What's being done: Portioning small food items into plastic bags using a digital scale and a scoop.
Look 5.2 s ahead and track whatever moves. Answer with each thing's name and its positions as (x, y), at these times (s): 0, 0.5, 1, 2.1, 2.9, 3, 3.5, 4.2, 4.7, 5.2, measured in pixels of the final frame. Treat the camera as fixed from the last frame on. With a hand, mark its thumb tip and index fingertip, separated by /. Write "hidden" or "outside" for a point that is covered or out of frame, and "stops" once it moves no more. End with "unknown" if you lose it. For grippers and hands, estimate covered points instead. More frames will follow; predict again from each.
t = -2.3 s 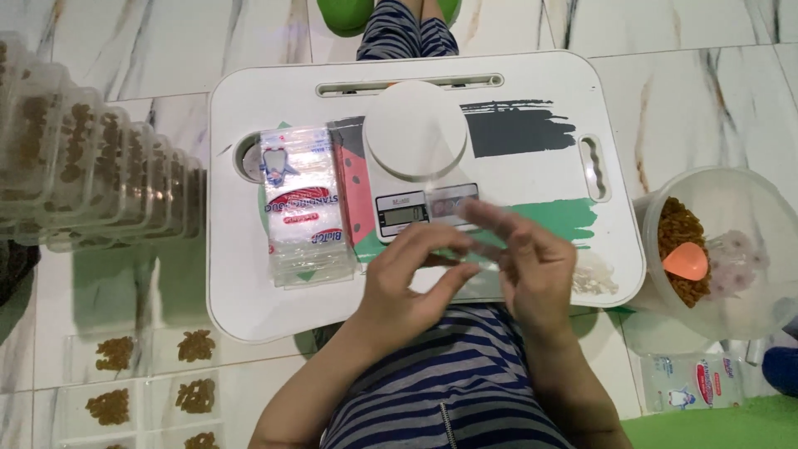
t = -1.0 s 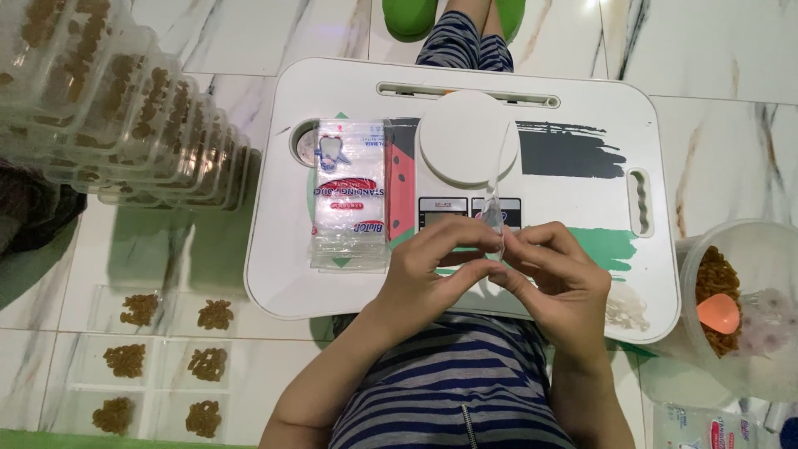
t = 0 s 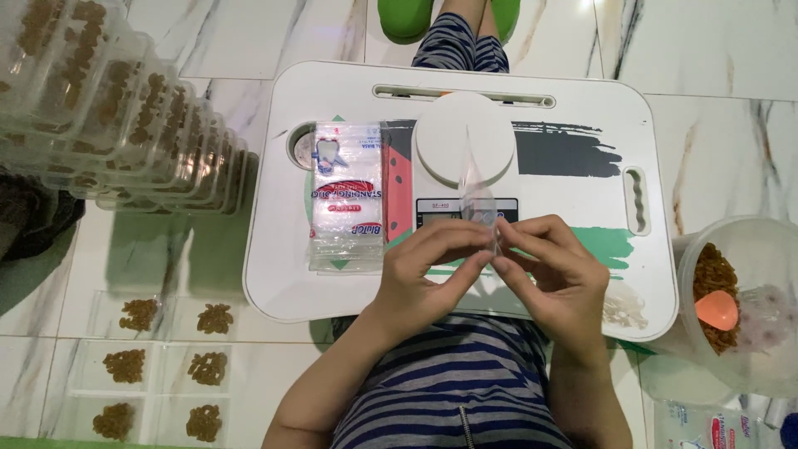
clear plastic pouch: (478, 193) (457, 199) (461, 211) (520, 205) (526, 220) (526, 222) (521, 214) (520, 214) (502, 200) (496, 201)
left hand: (490, 255)/(491, 238) (503, 251)/(488, 256) (498, 249)/(484, 267) (439, 169)/(445, 162) (445, 206)/(452, 194) (443, 215)/(453, 206) (452, 206)/(446, 191) (443, 202)/(452, 198) (443, 169)/(442, 162) (434, 173)/(433, 165)
right hand: (492, 258)/(500, 225) (504, 240)/(494, 234) (513, 246)/(504, 243) (544, 243)/(530, 199) (561, 250)/(537, 213) (564, 253)/(537, 217) (554, 248)/(538, 209) (546, 245)/(532, 204) (511, 237)/(519, 190) (504, 240)/(512, 192)

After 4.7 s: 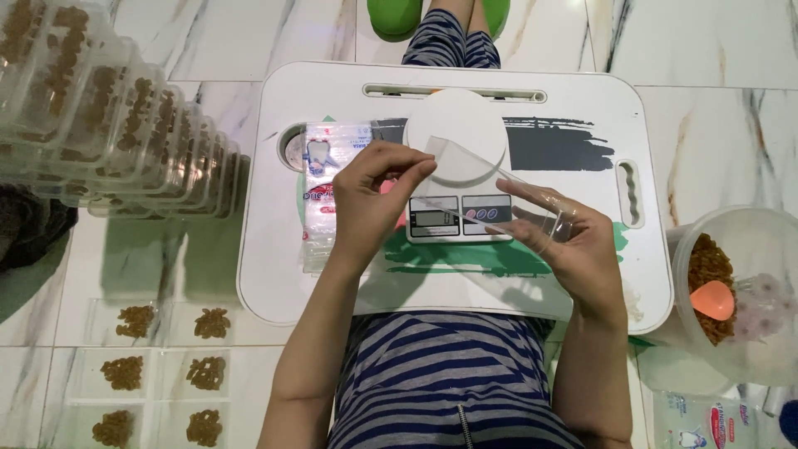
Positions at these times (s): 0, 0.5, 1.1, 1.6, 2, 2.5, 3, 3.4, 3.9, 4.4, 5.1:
clear plastic pouch: (493, 195) (487, 196) (499, 187) (491, 187) (484, 196) (472, 222) (475, 229) (480, 231) (481, 237) (486, 239) (516, 235)
orange plastic scoop: (712, 299) (712, 299) (712, 299) (712, 299) (712, 299) (712, 299) (727, 276) (734, 291) (708, 266) (721, 266) (577, 211)
left hand: (433, 166)/(432, 158) (424, 170)/(423, 161) (421, 168)/(420, 153) (415, 191)/(414, 184) (509, 237)/(527, 186) (490, 241)/(489, 193) (486, 243)/(483, 196) (488, 251)/(490, 202) (491, 254)/(494, 205) (498, 261)/(496, 209) (536, 251)/(521, 198)
right hand: (502, 231)/(510, 184) (496, 235)/(503, 186) (514, 227)/(522, 178) (512, 229)/(519, 179) (478, 224)/(493, 185) (755, 232)/(734, 239) (726, 319)/(728, 315) (733, 323)/(725, 318) (718, 301)/(711, 289) (745, 317)/(737, 304) (650, 282)/(639, 239)

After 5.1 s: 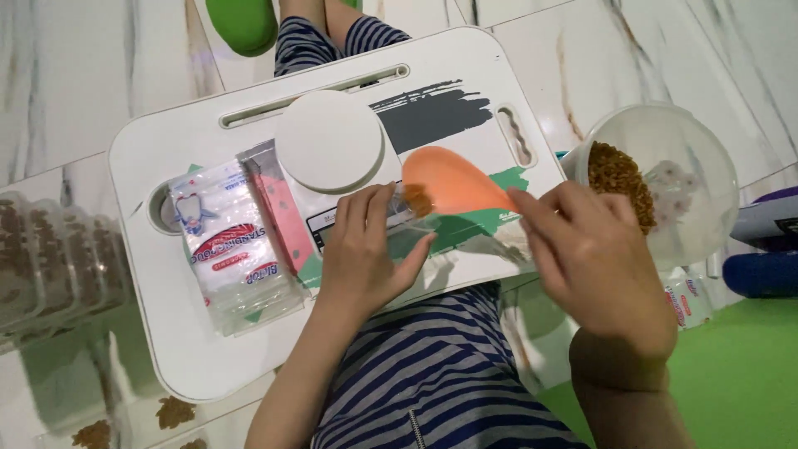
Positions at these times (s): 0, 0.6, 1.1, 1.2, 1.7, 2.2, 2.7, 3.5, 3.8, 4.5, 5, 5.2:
clear plastic pouch: (407, 224) (373, 240) (383, 242) (384, 241) (381, 242) (406, 232) (402, 216) (366, 150) stops
orange plastic scoop: (449, 183) (654, 189) (604, 169) (606, 174) (642, 181) (544, 167) (451, 175) (519, 159) (530, 155) (537, 156) stops
left hand: (430, 234)/(394, 189) (405, 250)/(372, 194) (417, 256)/(379, 196) (417, 257)/(380, 196) (408, 255)/(379, 200) (430, 249)/(399, 190) (429, 234)/(383, 175) (388, 196)/(399, 120) (275, 192)/(264, 159) (265, 217)/(243, 184) stops
right hand: (537, 227)/(513, 190) (684, 215)/(680, 224) (614, 200)/(609, 212) (618, 205)/(607, 207) (680, 229)/(666, 212) (630, 211)/(603, 190) (537, 242)/(522, 198) (587, 218)/(573, 187) (595, 214)/(585, 183) (598, 217)/(589, 186) stops

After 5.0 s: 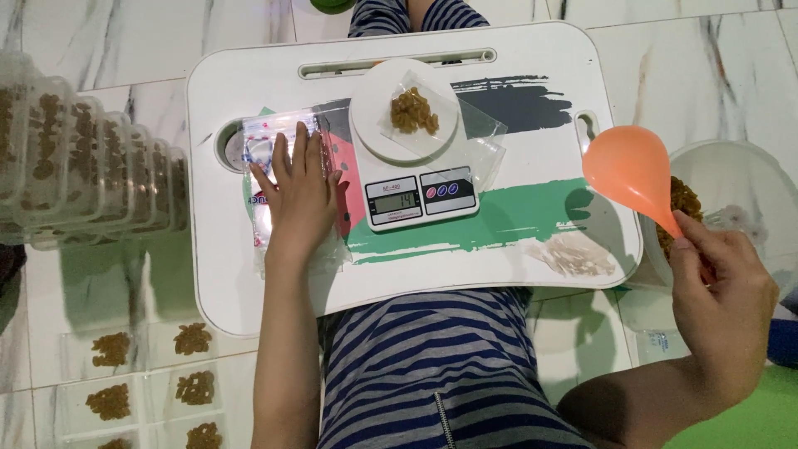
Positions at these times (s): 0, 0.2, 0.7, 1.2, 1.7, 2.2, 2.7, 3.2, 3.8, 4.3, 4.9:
clear plastic pouch: (439, 122) (439, 122) (439, 122) (439, 122) (439, 122) (439, 122) (439, 122) (425, 125) (459, 156) (425, 123) (430, 115)
orange plastic scoop: (628, 170) (630, 168) (634, 167) (739, 212) (687, 216) (691, 217) (712, 215) (735, 199) (585, 130) (626, 119) (654, 144)
left hand: (331, 174)/(316, 135) (331, 176)/(316, 135) (333, 175)/(318, 135) (336, 178)/(320, 140) (341, 177)/(323, 138) (349, 178)/(322, 137) (460, 189)/(466, 105) (466, 200)/(511, 117) (522, 188)/(518, 106) (469, 176)/(511, 110) (371, 56)/(357, 26)
right hand: (686, 245)/(682, 212) (686, 244)/(681, 212) (692, 245)/(687, 212) (745, 258)/(745, 244) (697, 257)/(683, 252) (710, 258)/(699, 247) (735, 261)/(725, 250) (775, 264)/(765, 243) (662, 212)/(654, 167) (693, 200)/(689, 166) (717, 219)/(713, 193)

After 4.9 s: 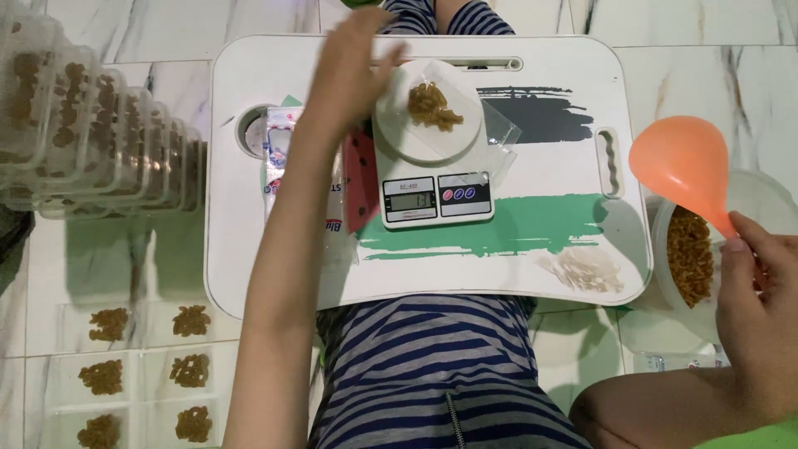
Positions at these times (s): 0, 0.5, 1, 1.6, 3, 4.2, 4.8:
clear plastic pouch: (455, 117) (455, 117) (455, 117) (458, 118) (436, 135) (460, 146) (448, 145)
orange plastic scoop: (682, 163) (707, 181) (696, 272) (697, 282) stops
left hand: (406, 52)/(394, 21) (354, 61)/(346, 48) (360, 73)/(351, 60) (346, 41)/(341, 27) (432, 219)/(425, 168) (441, 207)/(432, 202) (438, 196)/(429, 181)
right hand: (738, 243)/(734, 217) (760, 259)/(755, 234) (720, 292)/(716, 290) (525, 141)/(512, 161) (430, 212)/(434, 206) (438, 209)/(443, 194) (442, 196)/(438, 196)

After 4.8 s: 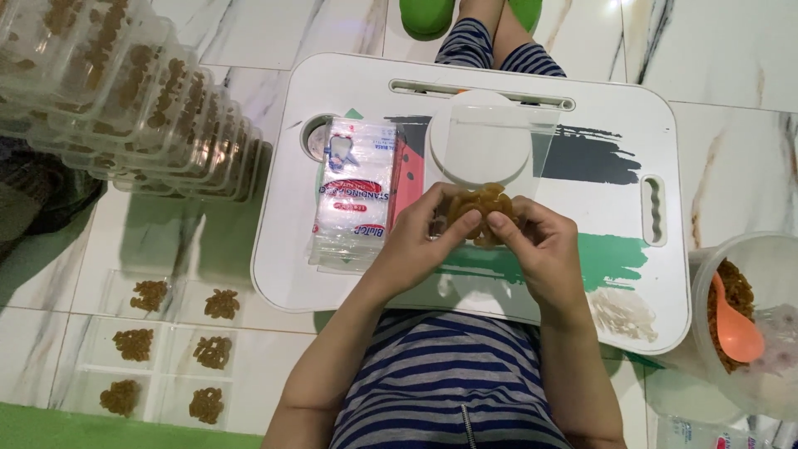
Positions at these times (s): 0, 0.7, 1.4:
clear plastic pouch: (494, 172) (506, 190) (497, 168)
right hand: (486, 217)/(481, 217) (485, 212)/(486, 215) (496, 213)/(502, 179)

